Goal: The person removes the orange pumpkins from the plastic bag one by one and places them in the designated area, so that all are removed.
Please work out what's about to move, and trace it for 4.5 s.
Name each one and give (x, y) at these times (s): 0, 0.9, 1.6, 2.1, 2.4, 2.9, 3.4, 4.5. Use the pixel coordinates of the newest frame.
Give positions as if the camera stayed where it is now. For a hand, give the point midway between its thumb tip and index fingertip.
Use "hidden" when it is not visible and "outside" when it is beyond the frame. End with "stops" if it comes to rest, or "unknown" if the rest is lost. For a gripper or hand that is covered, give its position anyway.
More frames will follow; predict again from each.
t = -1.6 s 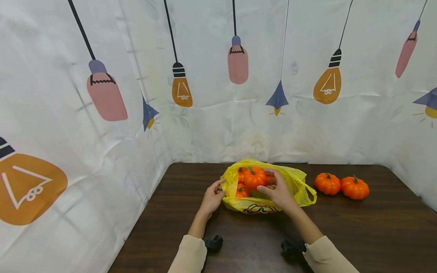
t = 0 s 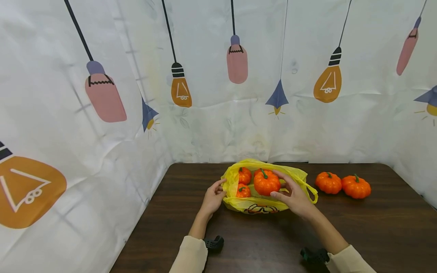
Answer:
large orange pumpkin: (266, 183) (283, 171) (305, 163) (322, 161) (331, 160) (344, 161) (362, 163) (392, 177)
right hand: (266, 183) (284, 171) (307, 165) (324, 163) (335, 162) (349, 163) (366, 167) (399, 181)

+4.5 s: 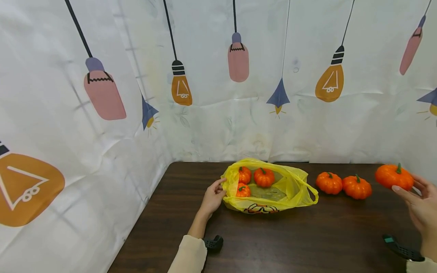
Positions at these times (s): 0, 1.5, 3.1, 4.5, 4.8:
large orange pumpkin: (394, 177) (389, 191) stops
right hand: (401, 182) (397, 194) (412, 185) (310, 174) (294, 179)

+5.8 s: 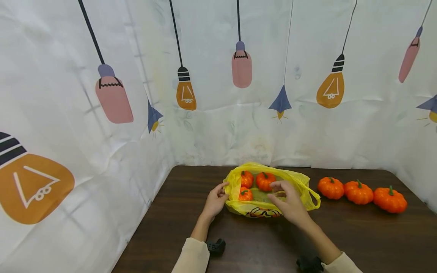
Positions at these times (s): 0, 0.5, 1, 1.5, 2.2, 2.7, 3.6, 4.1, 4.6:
small orange pumpkin: (244, 195) (244, 195) (244, 195) (245, 195) (246, 195) (250, 192) (259, 192) (263, 191) (267, 189)
right hand: (262, 193) (249, 186) (242, 192) (238, 196) (238, 196) (245, 191) (255, 193) (260, 192) (264, 190)

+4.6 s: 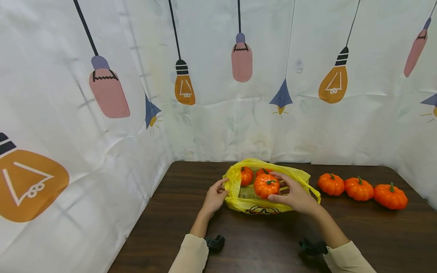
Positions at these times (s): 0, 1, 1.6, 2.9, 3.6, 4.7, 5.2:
small orange pumpkin: (266, 186) (282, 174) (296, 169) (322, 168) (324, 174) (332, 190) (334, 197)
right hand: (263, 186) (281, 174) (297, 169) (324, 168) (326, 172) (333, 190) (335, 197)

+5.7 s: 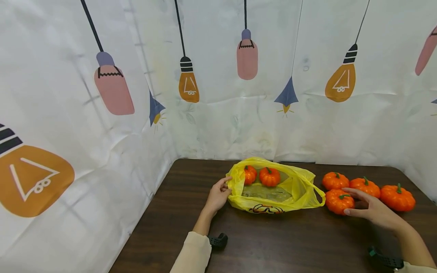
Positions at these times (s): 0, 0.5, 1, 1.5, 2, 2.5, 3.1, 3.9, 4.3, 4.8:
right hand: (340, 200) (340, 200) (339, 198) (338, 198) (340, 198) (349, 191) (331, 182) (295, 189) (276, 189) (265, 180)

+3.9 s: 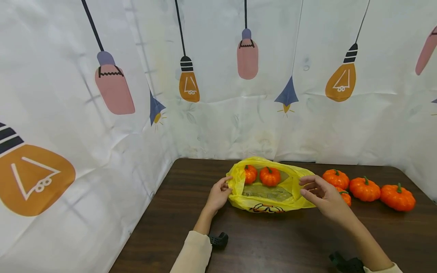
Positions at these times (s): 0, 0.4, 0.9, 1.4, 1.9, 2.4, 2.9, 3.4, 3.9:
right hand: (296, 188) (276, 189) (265, 180) (265, 175) (263, 174) (263, 176) (261, 181) (261, 183) (265, 185)

